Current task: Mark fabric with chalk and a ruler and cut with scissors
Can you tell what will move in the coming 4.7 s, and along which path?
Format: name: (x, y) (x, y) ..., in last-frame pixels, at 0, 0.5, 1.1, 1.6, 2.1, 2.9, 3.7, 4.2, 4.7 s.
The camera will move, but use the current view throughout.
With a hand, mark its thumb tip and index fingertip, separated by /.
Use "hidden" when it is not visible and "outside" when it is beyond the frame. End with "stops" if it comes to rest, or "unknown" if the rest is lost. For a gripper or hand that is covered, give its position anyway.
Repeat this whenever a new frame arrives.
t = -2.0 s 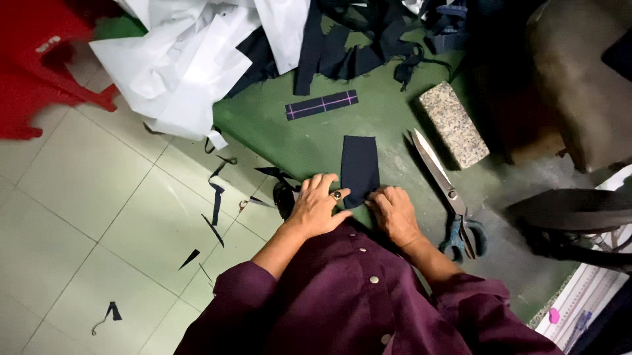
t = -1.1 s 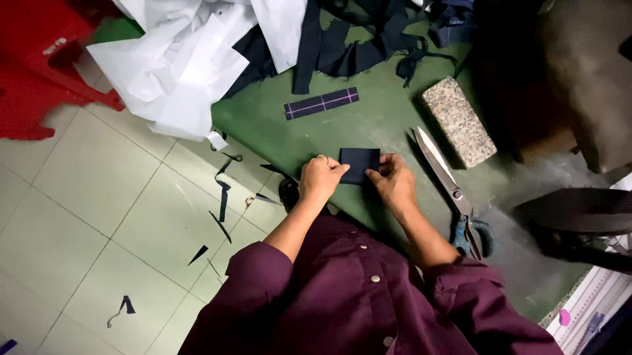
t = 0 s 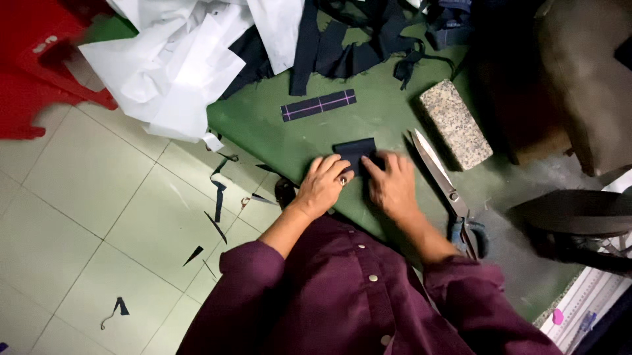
blue-handled tailor scissors: (453, 196) (453, 196) (453, 196) (453, 196) (453, 196) (426, 264) (390, 232) (387, 222) (385, 215)
left hand: (349, 177)/(352, 173) (325, 161)/(333, 148) (354, 173)/(361, 152) (352, 171)/(357, 148) (350, 171)/(363, 154) (350, 171)/(362, 150) (349, 171)/(358, 147) stops
right hand: (372, 177)/(364, 161) (372, 188)/(367, 169) (371, 187)/(373, 165) (371, 186)/(378, 166) (465, 259)/(479, 240) (438, 311)/(447, 318) (398, 273)/(399, 271) (384, 264)/(391, 245) (391, 257)/(395, 253)

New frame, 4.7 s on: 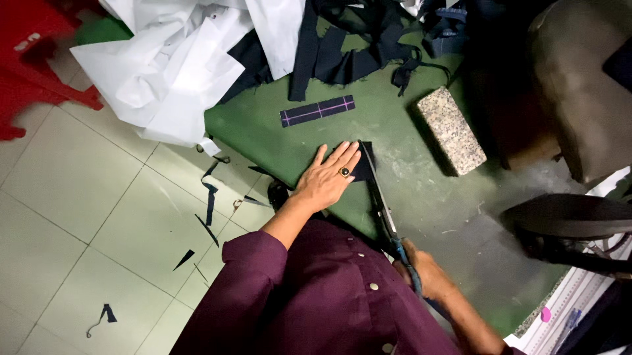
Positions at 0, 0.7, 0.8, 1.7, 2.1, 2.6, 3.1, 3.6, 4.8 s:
navy fabric piece: (358, 163) (358, 163) (358, 163) (358, 163) (358, 163) (358, 163) (358, 163) (362, 151) (405, 192)
blue-handled tailor scissors: (388, 221) (423, 236) (425, 223) (419, 202) (423, 217) (476, 272) (482, 238) (486, 209) (490, 203)
tapered navy fabric offcut: hidden (391, 150) (391, 150) (391, 150) (416, 148) (438, 181) hidden hidden hidden
left hand: (352, 178)/(360, 153) (352, 178)/(360, 154) (353, 178)/(361, 154) (353, 177)/(362, 152) (354, 178)/(361, 153) (436, 208)/(434, 170) (422, 297)/(426, 292) (371, 168)/(363, 179) (374, 212)/(388, 204)
right hand: (392, 262)/(396, 257) (436, 274)/(436, 273) (446, 266)/(441, 262) (440, 242)/(438, 219) (426, 263)/(427, 249) (453, 297)/(461, 303) (466, 268)/(480, 263) (462, 247)/(494, 230) (479, 263)/(481, 260)

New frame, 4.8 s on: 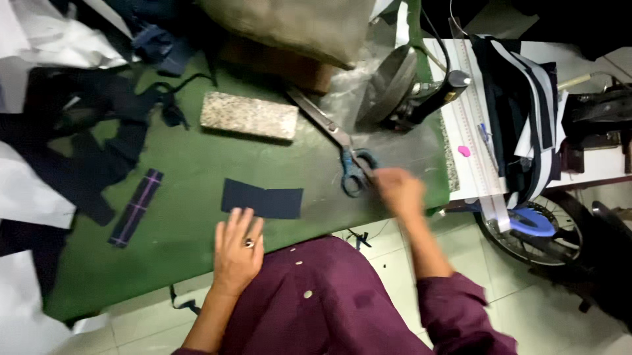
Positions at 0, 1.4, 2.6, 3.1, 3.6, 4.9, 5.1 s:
navy fabric piece: (262, 200) (255, 217) stops
long clear plastic ruler: (466, 133) (368, 162) (252, 226) (253, 223) (248, 223) (147, 276) (148, 275)
pink tailor's chalk: (464, 151) (409, 217) (254, 223) (244, 216) (288, 256) (289, 248) (289, 249)
left hand: (259, 237)/(261, 220) (273, 227)/(241, 219) (242, 219)/(236, 218) (242, 217)/(237, 217) (231, 220)/(228, 218) (189, 248)/(172, 256) (190, 246)/(172, 253)
right hand: (382, 175)/(383, 170) (405, 218)/(401, 214) (257, 226)/(258, 217) (246, 215)/(244, 208) (293, 258)/(294, 245) (293, 250)/(295, 249) (292, 249)/(294, 249)

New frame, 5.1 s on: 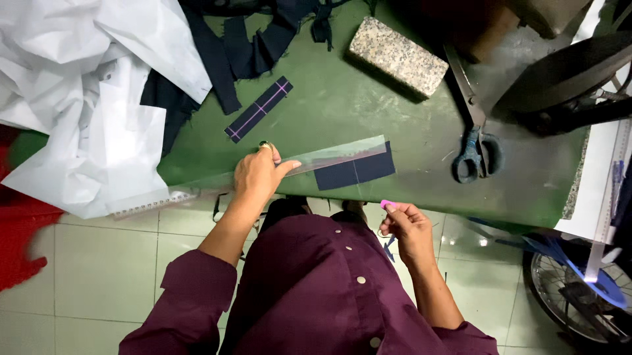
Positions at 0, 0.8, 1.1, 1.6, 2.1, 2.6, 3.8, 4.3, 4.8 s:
long clear plastic ruler: (247, 177) (235, 179) (237, 176) (244, 171) (246, 170) (300, 118) (315, 151) (340, 158) (395, 211)
pink tailor's chalk: (386, 205) (393, 157) (390, 168) (332, 167) (337, 174) (348, 195) (328, 156) (373, 215) (422, 229)
left hand: (295, 164)/(276, 165) (297, 162)/(278, 162) (296, 161)/(273, 152) (294, 158)/(277, 157) (294, 157)/(276, 155) (302, 119)/(295, 113) (315, 151)/(308, 142) (345, 167)/(336, 158) (376, 155)/(366, 149)
right hand: (387, 207)/(387, 207) (391, 157)/(393, 158) (385, 170)/(390, 170) (330, 169)/(333, 170) (332, 174)/(340, 178) (346, 195)/(345, 195) (324, 157)/(330, 160) (381, 216)/(375, 216) (418, 227)/(417, 228)

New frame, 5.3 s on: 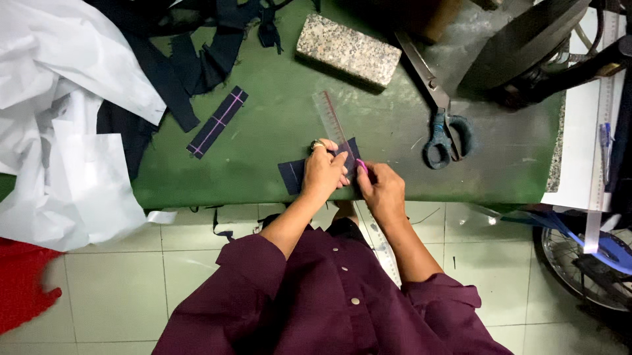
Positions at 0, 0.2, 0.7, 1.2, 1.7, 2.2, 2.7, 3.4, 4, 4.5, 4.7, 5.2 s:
long clear plastic ruler: (367, 202) (368, 203) (365, 202) (411, 116) (366, 162) (347, 179) (343, 175) (341, 174) (336, 175) (309, 161) (313, 158) (310, 155)
pink tailor's chalk: (360, 166) (358, 159) (391, 215) (448, 174) (405, 188) (382, 184) (358, 169) (355, 170) (334, 157) (341, 157) (327, 152) (326, 153)
left hand: (344, 153)/(336, 150) (345, 154)/(337, 151) (341, 153)/(335, 150) (362, 204)/(343, 169) (338, 180)/(326, 163) (333, 169)/(322, 168) (328, 162)/(314, 163) (327, 160)/(313, 161) (327, 161)/(313, 160) (304, 156)/(290, 151) (309, 146)/(297, 143) (307, 142)/(294, 139)
right hand: (357, 167)/(361, 166) (356, 161)/(359, 160) (389, 214)/(393, 223) (448, 177)/(444, 178) (405, 191)/(405, 190) (382, 187)/(385, 185) (361, 175)/(362, 168) (357, 179)/(356, 172) (341, 165)/(337, 161) (340, 163)/(343, 157) (329, 159)/(330, 151) (330, 162)/(328, 155)

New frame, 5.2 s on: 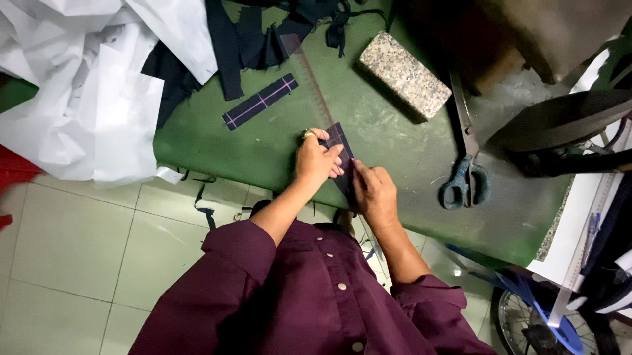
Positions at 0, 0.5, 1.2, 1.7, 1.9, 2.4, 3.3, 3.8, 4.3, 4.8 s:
navy fabric piece: (344, 164) (344, 164) (344, 164) (344, 164) (344, 164) (353, 165) (375, 178) (364, 168) (366, 211) (456, 217)
long clear plastic ruler: (337, 160) (337, 158) (336, 154) (330, 180) (356, 180) outside (569, 203) stops
pink tailor's chalk: (354, 162) (353, 160) (380, 207) (400, 244) (384, 241) (589, 273) (555, 226) stops
narrow navy strip with pink lines: (260, 102) (260, 102) (260, 102) (260, 102) (260, 102) (260, 102) (260, 102) (260, 102) (337, 118) (432, 206)
left hand: (340, 146)/(328, 139) (338, 143)/(327, 136) (331, 144)/(324, 138) (330, 177)/(316, 165) (362, 190)/(350, 183) (362, 187)/(346, 149) (356, 164)/(354, 157) (298, 128)/(296, 113) (334, 126)/(336, 116) (423, 220)/(426, 212)
right hand: (356, 172)/(356, 165) (357, 170)/(357, 165) (340, 134)/(342, 130) (405, 251)/(399, 246) (387, 243)/(383, 243) (589, 277)/(583, 276) (575, 226)/(575, 225) (379, 177)/(388, 174) (369, 196)/(376, 190) (452, 215)/(456, 201)

